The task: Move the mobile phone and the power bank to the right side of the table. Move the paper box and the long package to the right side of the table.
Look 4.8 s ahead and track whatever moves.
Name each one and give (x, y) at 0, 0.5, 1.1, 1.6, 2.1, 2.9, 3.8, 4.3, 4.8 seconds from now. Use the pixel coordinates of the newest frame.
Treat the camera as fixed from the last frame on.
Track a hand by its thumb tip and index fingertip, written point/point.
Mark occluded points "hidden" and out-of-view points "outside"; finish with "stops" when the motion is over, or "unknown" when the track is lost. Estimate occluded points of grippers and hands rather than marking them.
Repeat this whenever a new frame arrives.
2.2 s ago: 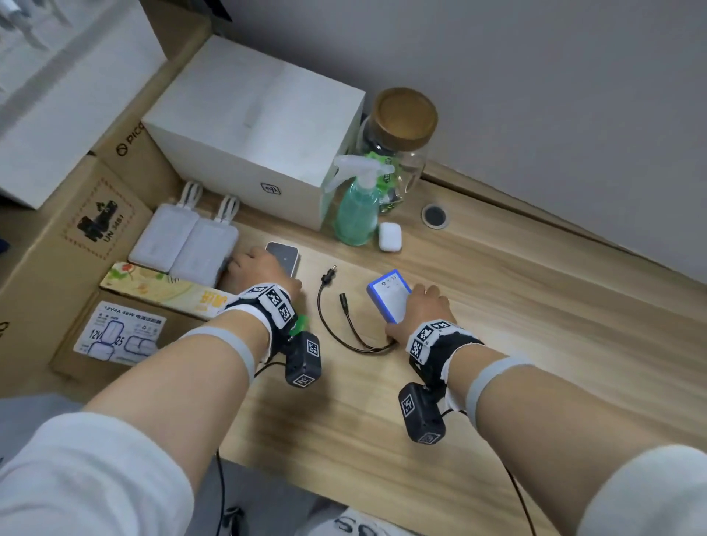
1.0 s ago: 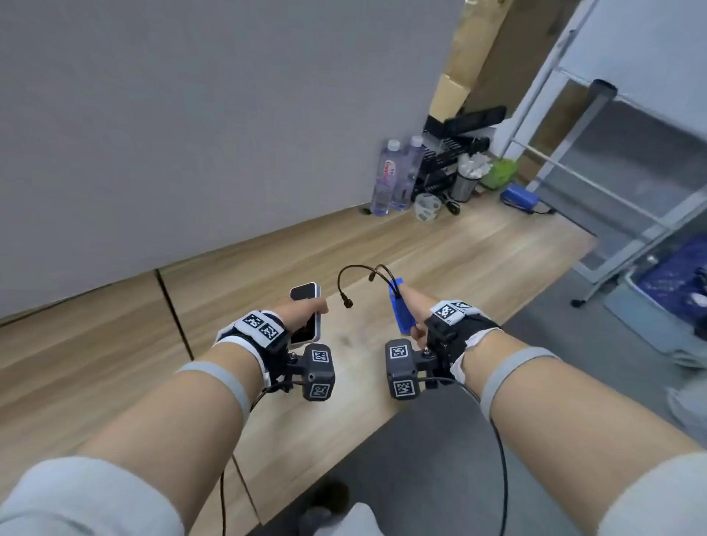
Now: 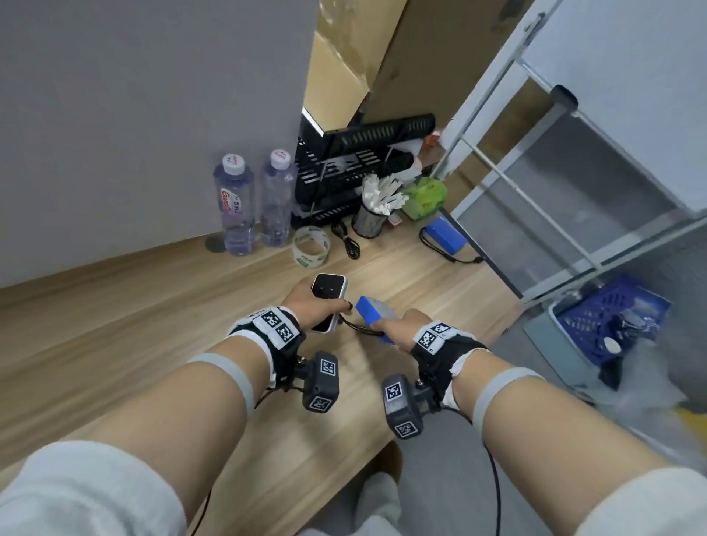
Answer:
black mobile phone: (327, 301) (405, 292) (400, 259) (395, 251) (384, 261) (388, 267) stops
blue power bank with cable: (376, 316) (443, 290) (427, 253) (423, 245) (422, 246) (427, 250) stops
left hand: (348, 306)/(333, 298) (416, 294)/(400, 289) (412, 258)/(391, 257) (403, 246)/(381, 251) (387, 267)/(361, 262) (324, 324)/(307, 330) unknown
right hand: (373, 329)/(390, 336) (445, 301)/(460, 291) (432, 272)/(444, 255) (429, 262)/(441, 242) (427, 262)/(438, 242) (363, 280)/(363, 273) outside unknown

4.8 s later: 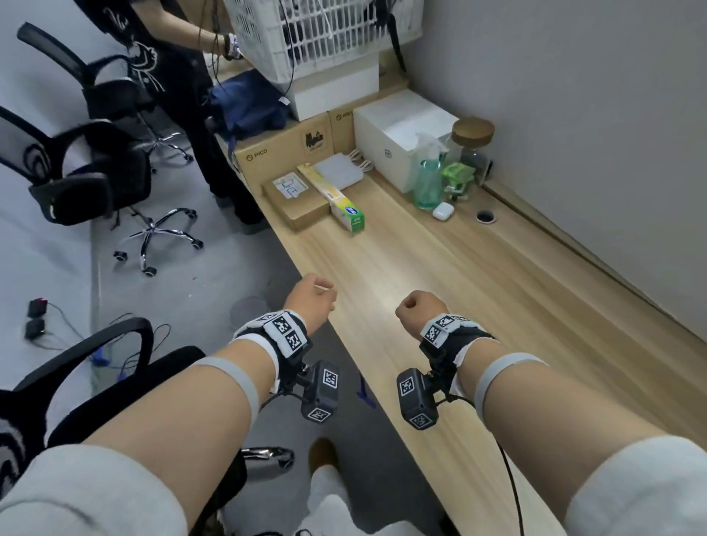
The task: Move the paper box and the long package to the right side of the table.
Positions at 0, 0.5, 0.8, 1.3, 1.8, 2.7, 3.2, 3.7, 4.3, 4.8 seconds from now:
flat brown cardboard box with label: (296, 197) (296, 197) (296, 197) (293, 194) (283, 207) (369, 249) (674, 470) hidden hidden hidden
long yellow-green package: (331, 197) (331, 197) (331, 197) (318, 186) (310, 200) (413, 266) outside hidden hidden hidden
left hand: (332, 290)/(331, 288) (292, 225)/(292, 225) (289, 225)/(284, 221) (299, 205)/(281, 217) (294, 218)/(273, 241) (360, 279)/(356, 277) (663, 523)/(599, 496) outside unknown
right hand: (403, 309)/(404, 316) (358, 235)/(363, 235) (345, 213)/(356, 208) (329, 209)/(343, 205) (321, 230)/(334, 218) (413, 305)/(443, 295) outside unknown

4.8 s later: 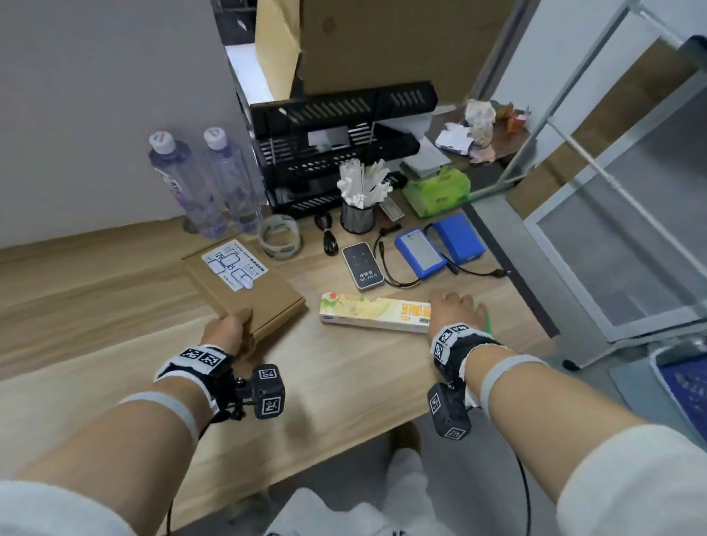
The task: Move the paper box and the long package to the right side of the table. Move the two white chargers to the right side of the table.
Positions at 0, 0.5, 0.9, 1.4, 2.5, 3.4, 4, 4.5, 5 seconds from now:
flat brown cardboard box with label: (244, 287) (290, 324) (322, 296) (450, 345) hidden hidden hidden hidden hidden
long yellow-green package: (402, 315) (440, 289) stops
left hand: (249, 310)/(247, 324) (318, 346)/(312, 354) (357, 338)/(336, 327) (431, 361)/(405, 370) outside unknown
right hand: (439, 326)/(436, 298) (472, 303)/(466, 267) (367, 315)/(378, 310) (496, 326)/(483, 320) outside outside outside outside outside

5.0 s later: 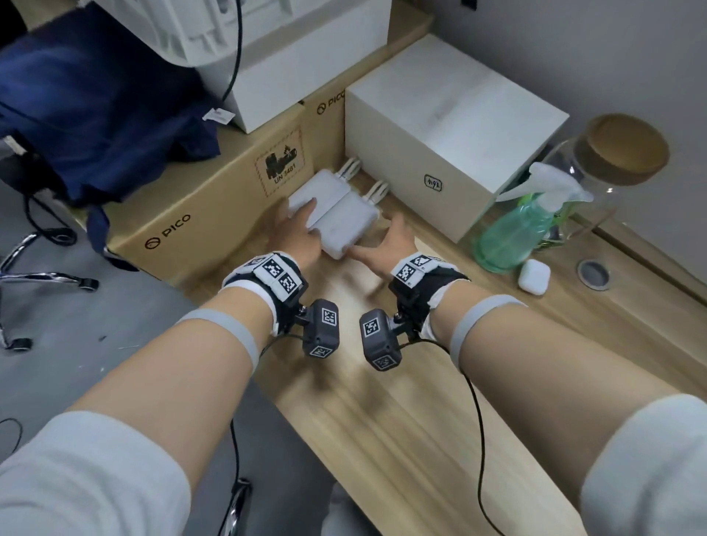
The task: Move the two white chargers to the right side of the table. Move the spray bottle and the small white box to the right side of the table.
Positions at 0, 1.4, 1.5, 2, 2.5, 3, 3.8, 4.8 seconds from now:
white charger with cable loop: (318, 198) (444, 344) (512, 390) outside hidden hidden hidden outside
white charger with cable loop: (347, 224) (519, 375) (613, 442) hidden hidden hidden hidden hidden
left hand: (309, 227)/(309, 198) (474, 372)/(432, 343) (543, 427)/(509, 395) outside unknown
right hand: (346, 250)/(385, 217) (513, 366)/(514, 351) (603, 432)/(593, 404) outside unknown

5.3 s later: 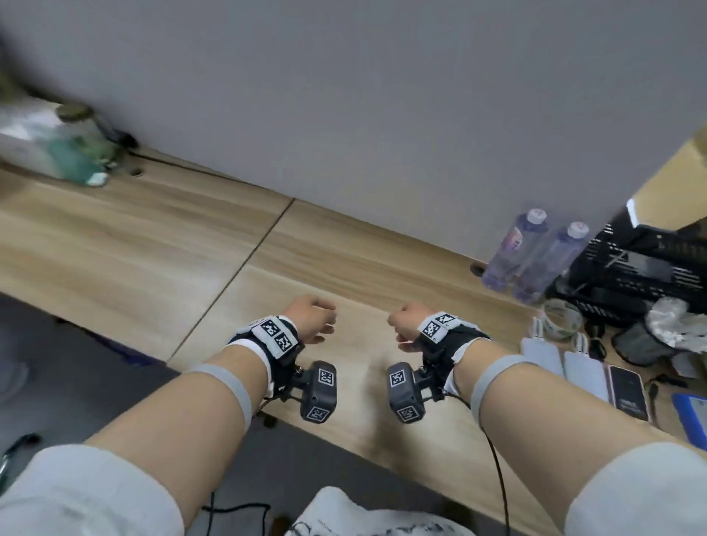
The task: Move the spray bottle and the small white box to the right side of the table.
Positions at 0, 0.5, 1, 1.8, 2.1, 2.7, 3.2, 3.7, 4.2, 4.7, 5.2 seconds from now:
green spray bottle: (71, 157) (71, 157) (71, 157) (71, 157) (71, 157) (74, 155) (72, 164) (123, 162) (284, 235) (437, 310) (596, 426)
small white earbud case: (97, 179) (97, 179) (97, 179) (97, 179) (97, 179) (102, 179) (102, 188) (161, 197) (319, 286) (461, 393) (630, 511)
left hand: (333, 317)/(335, 311) (89, 276)/(75, 277) (26, 234)/(25, 239) (30, 166)/(30, 168) (49, 157)/(44, 154) (80, 160)/(72, 152) (81, 169)/(76, 161) (135, 172)/(137, 161) (295, 251)/(305, 229) (443, 333)/(452, 302) (599, 445)/(588, 401)
right hand: (395, 322)/(392, 326) (161, 292)/(159, 296) (105, 239)/(102, 242) (79, 189)/(75, 190) (78, 179)/(88, 178) (96, 181)/(108, 174) (96, 190)/(104, 187) (152, 197)/(161, 193) (302, 282)/(327, 283) (450, 386)/(469, 386) (638, 514)/(636, 513)

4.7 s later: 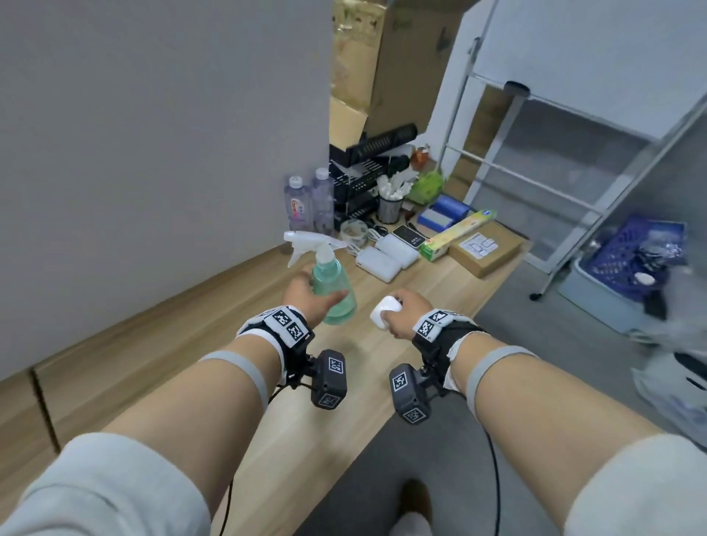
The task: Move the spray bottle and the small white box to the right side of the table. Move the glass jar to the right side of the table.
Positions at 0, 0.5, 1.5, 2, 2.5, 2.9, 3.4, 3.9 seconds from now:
green spray bottle: (330, 284) (429, 257) (434, 249) (437, 247) hidden hidden hidden hidden
small white earbud case: (386, 312) (462, 277) (444, 264) hidden hidden hidden hidden hidden
left hand: (347, 292)/(323, 274) (435, 264)/(410, 254) (434, 268)/(410, 256) (391, 329)/(379, 332) outside outside outside outside
right hand: (380, 315)/(383, 305) (465, 274)/(462, 275) (451, 267)/(447, 253) (423, 315)/(434, 321) (341, 465)/(349, 473) outside outside outside

